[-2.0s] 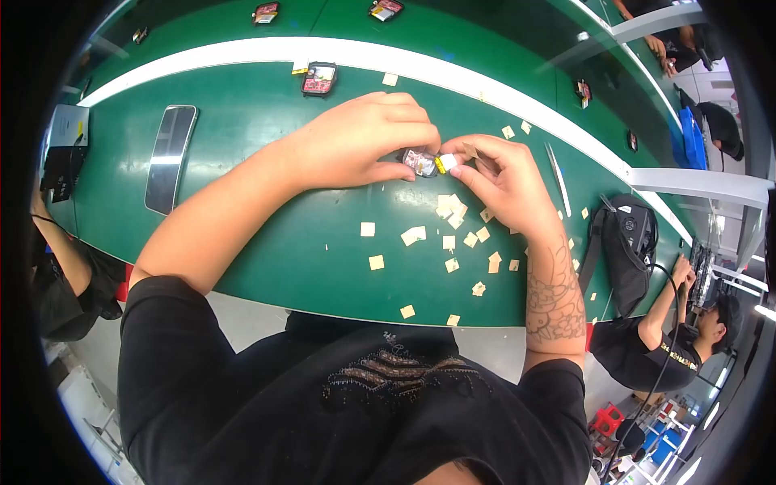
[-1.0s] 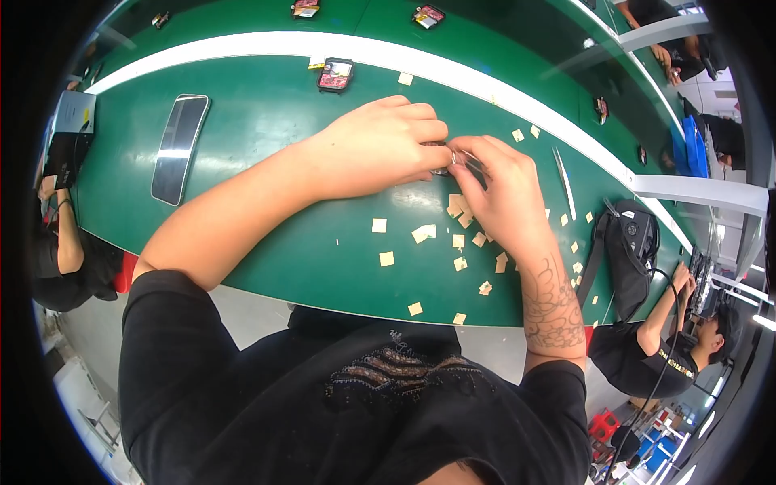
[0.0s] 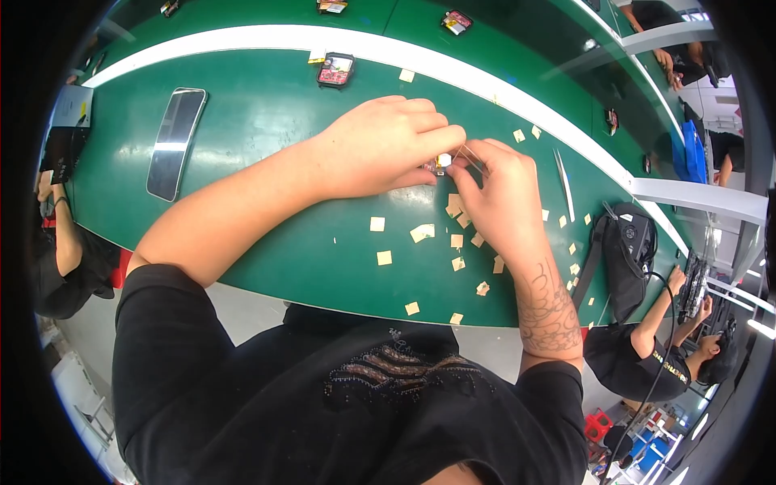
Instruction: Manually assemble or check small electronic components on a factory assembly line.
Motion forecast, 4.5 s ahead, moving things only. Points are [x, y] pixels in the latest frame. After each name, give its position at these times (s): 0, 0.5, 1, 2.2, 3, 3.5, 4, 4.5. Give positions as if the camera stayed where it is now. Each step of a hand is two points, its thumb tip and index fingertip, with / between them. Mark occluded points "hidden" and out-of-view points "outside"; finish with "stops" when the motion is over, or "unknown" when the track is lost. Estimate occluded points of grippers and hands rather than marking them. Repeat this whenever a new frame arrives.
small black module with red circuit board: [438, 164] [437, 164] [450, 156] hidden hidden [642, 141] stops
small black module with red circuit board: [612, 120] [612, 120] [612, 120] hidden [637, 132] [555, 163] [489, 163] [486, 156]
dark metal tweezers: [474, 160] [479, 146] [487, 148] hidden hidden hidden hidden hidden
left hand: [427, 179]/[443, 149] [425, 179]/[441, 147] [424, 170]/[447, 153] [594, 88]/[603, 85] [614, 103]/[628, 112] [444, 120]/[487, 100] [422, 155]/[457, 126] [426, 162]/[463, 124]
right hand: [456, 166]/[456, 153] [452, 160]/[446, 151] [455, 152]/[453, 141] [566, 84]/[557, 92] [561, 106]/[542, 101] [583, 111]/[557, 110] [582, 114]/[553, 122] [525, 117]/[505, 106]

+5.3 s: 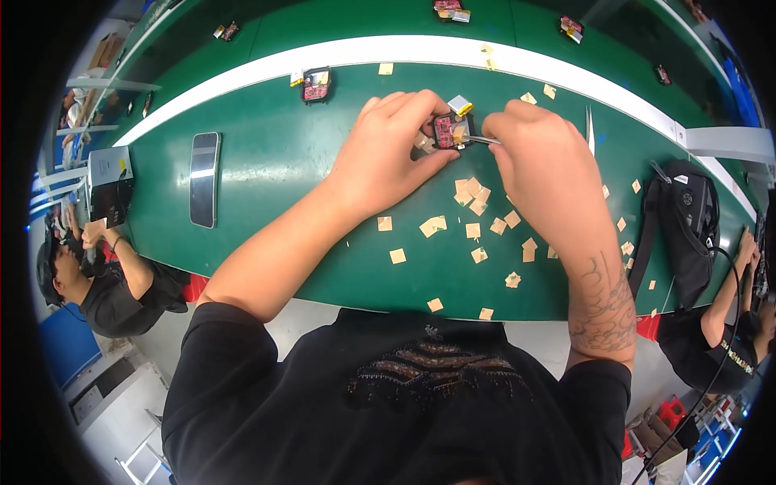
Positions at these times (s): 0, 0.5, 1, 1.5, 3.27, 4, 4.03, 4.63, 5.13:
small black module with red circuit board: [451, 131] [443, 130] [449, 137] [449, 140] [434, 139] [443, 124] [444, 119] outside outside
small black module with red circuit board: [571, 28] [571, 28] [571, 28] [571, 28] [571, 28] [571, 28] [571, 28] [571, 28] [702, 108]
dark metal tweezers: [484, 141] [506, 115] [481, 128] [493, 128] [488, 130] hidden hidden hidden hidden
tan square of adhesive backing paper: [460, 133] [469, 100] [454, 109] [461, 111] hidden hidden hidden hidden hidden
left hand: [446, 156]/[442, 119] [441, 157]/[428, 127] [439, 169]/[439, 126] [435, 163]/[443, 128] [442, 153]/[440, 124] [444, 131]/[446, 111] [438, 126]/[438, 110] outside [633, 70]/[648, 73]
right hand: [502, 142]/[500, 138] [491, 121]/[494, 115] [463, 132]/[470, 123] [471, 130]/[466, 114] [464, 137]/[457, 123] [461, 118]/[462, 103] [455, 117]/[457, 103] [505, 68]/[511, 62] [454, 101]/[456, 95]

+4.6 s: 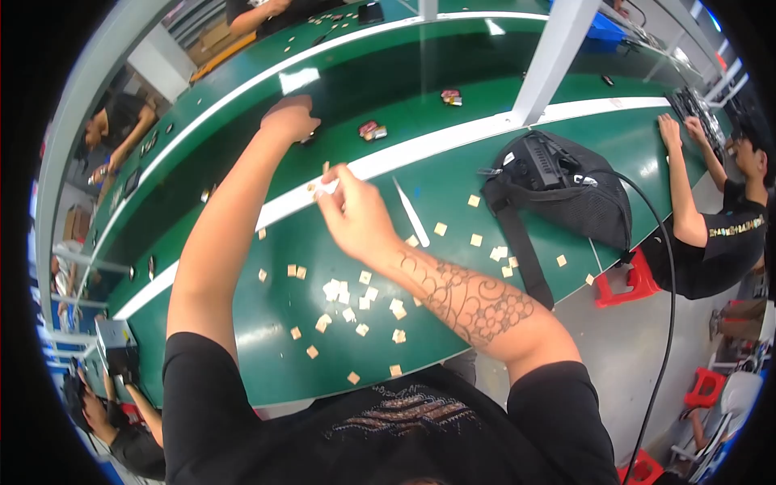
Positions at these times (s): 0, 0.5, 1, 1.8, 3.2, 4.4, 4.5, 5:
small black module with red circuit board: [451, 97] [463, 93] [310, 173] [297, 254] [313, 255] stops
tan square of adhesive backing paper: hidden hidden hidden hidden hidden [324, 239] [331, 223] [328, 229]
left hand: [324, 120]/[315, 109] [453, 104]/[469, 93] [316, 182]/[327, 158] [315, 275]/[312, 266] [315, 275]/[303, 247] [317, 273]/[305, 250] [316, 271]/[303, 247] [317, 271]/[311, 253]
right hand: [323, 192]/[330, 183] [314, 230]/[316, 224] [308, 261]/[300, 255] [316, 221]/[314, 246] [329, 237]/[323, 236] [334, 239]/[331, 232] [334, 234]/[332, 225] [329, 243]/[322, 236]

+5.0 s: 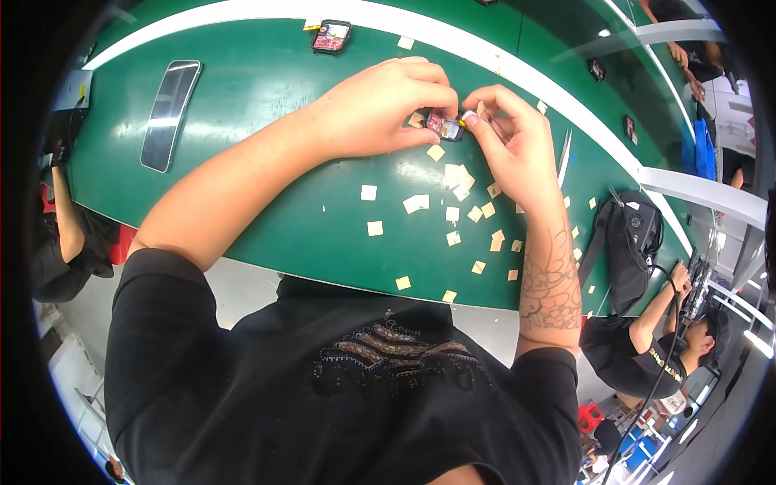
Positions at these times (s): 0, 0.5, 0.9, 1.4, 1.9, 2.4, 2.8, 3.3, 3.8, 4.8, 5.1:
small black module with red circuit board: [445, 125] [453, 129] [448, 123] [450, 127] [443, 129] [462, 124] [479, 109] [556, 54] [574, 67] [615, 103] [615, 103]
small black module with red circuit board: [630, 129] [630, 129] [630, 129] [630, 129] [630, 129] [630, 129] [630, 129] [630, 129] [617, 117] [585, 93] [463, 86]
tan square of adhesive backing paper: [481, 109] hidden hidden hidden [485, 122] [504, 113] [518, 95] [532, 77] hidden hidden hidden
left hand: [427, 135]/[444, 115] [430, 143]/[441, 126] [431, 140]/[442, 127] [431, 142]/[455, 114] [433, 142]/[455, 111] [447, 136]/[468, 103] [452, 111]/[452, 104] [535, 44]/[526, 37] [637, 132]/[651, 134] [503, 68]/[524, 49] [416, 94]/[440, 64]
right hand: [468, 121]/[467, 108] [473, 136]/[469, 119] [468, 133]/[466, 117] [462, 136]/[464, 117] [460, 128]/[463, 118] [469, 119]/[469, 110] [471, 104]/[475, 94] [520, 73]/[530, 63] [478, 64]/[476, 56] [437, 115]/[429, 120] [451, 134]/[456, 126]

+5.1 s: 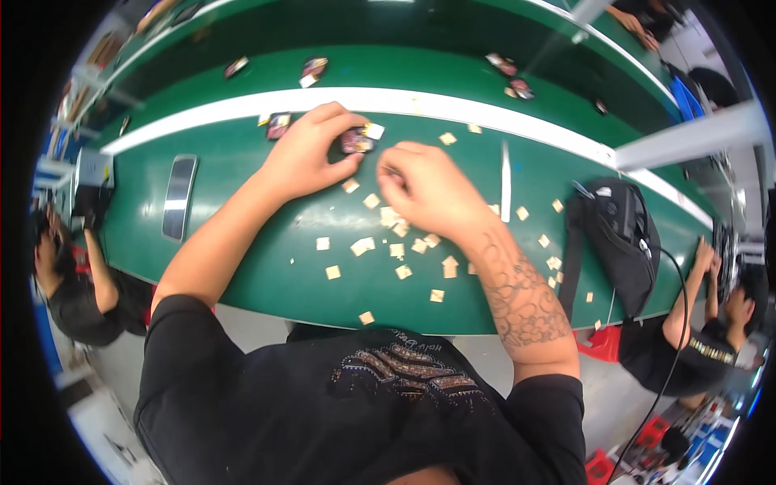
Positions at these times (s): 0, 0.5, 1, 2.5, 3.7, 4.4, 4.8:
small black module with red circuit board: [356, 141] [363, 154] [369, 164] [366, 166] stops
dark metal tweezers: hidden [391, 158] [396, 167] [412, 162] [426, 166] [401, 170] [401, 171]
tan square of adhesive backing paper: hidden [371, 159] [378, 167] [384, 153] [401, 155] [378, 164] [378, 163]
left hand: [354, 157]/[366, 125] [362, 170]/[368, 137] [368, 179]/[376, 145] [360, 187]/[376, 145] [362, 196]/[365, 178] stops
right hand: [383, 183]/[388, 174] [403, 170]/[405, 160] [399, 171]/[404, 164] [397, 179]/[393, 157] [401, 182]/[397, 164] [390, 175]/[384, 162] [384, 177]/[379, 164]

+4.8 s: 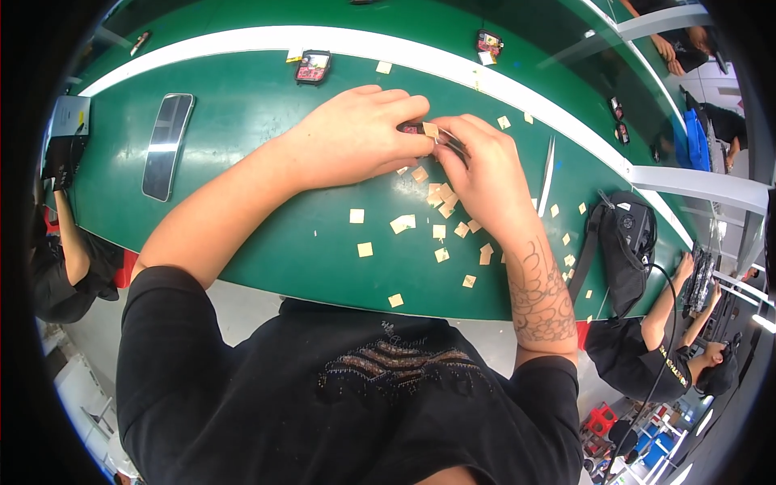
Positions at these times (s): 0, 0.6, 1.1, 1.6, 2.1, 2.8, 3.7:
small black module with red circuit board: [420, 136] [414, 143] [413, 143] [412, 144] [432, 149] [468, 142] [586, 72]
dark metal tweezers: [455, 144] [458, 140] [464, 139] [459, 132] [474, 132] [496, 133] [554, 120]
tan square of adhesive backing paper: [430, 130] [432, 123] [446, 119] [440, 116] [462, 112] [495, 107] [570, 104]
left hand: [405, 163]/[412, 147] [405, 162]/[416, 127] [407, 163]/[416, 128] [408, 164]/[414, 126] [402, 158]/[408, 131] [432, 146]/[435, 119] [544, 53]/[532, 50]
right hand: [435, 146]/[431, 131] [431, 149]/[429, 128] [433, 148]/[431, 128] [435, 143]/[428, 129] [433, 144]/[429, 130] [453, 119]/[446, 115] [550, 90]/[539, 97]

